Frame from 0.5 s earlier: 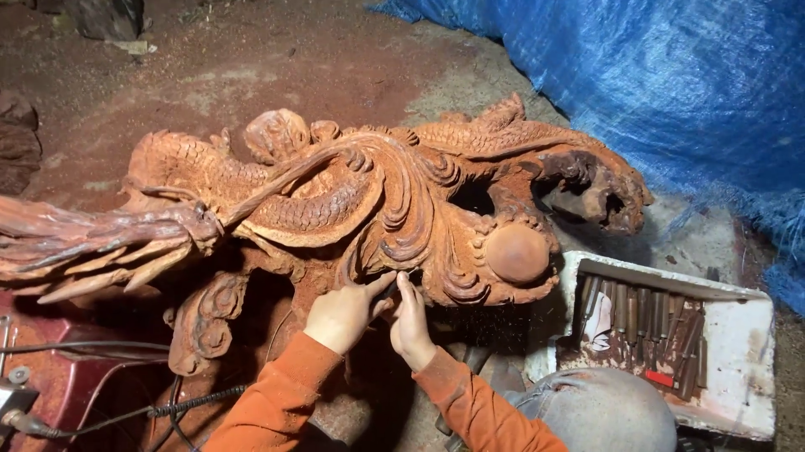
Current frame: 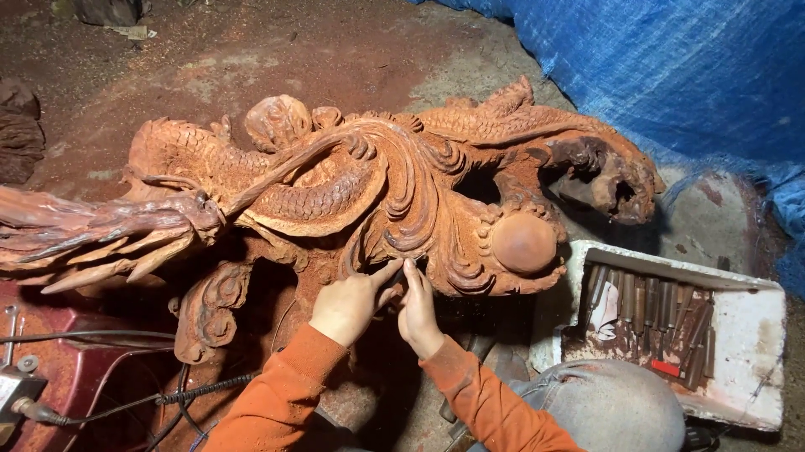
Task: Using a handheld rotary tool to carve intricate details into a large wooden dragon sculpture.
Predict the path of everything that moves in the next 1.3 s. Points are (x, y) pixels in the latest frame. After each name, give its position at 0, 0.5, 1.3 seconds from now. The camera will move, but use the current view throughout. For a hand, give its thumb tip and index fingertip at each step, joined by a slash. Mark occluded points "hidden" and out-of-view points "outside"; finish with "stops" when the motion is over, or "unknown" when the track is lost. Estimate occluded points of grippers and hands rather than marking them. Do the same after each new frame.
left hand: (390, 292)/(394, 265) (389, 293)/(393, 266) (366, 309)/(374, 267)
right hand: (407, 264)/(396, 263) (404, 266)/(393, 264) (395, 276)/(376, 272)

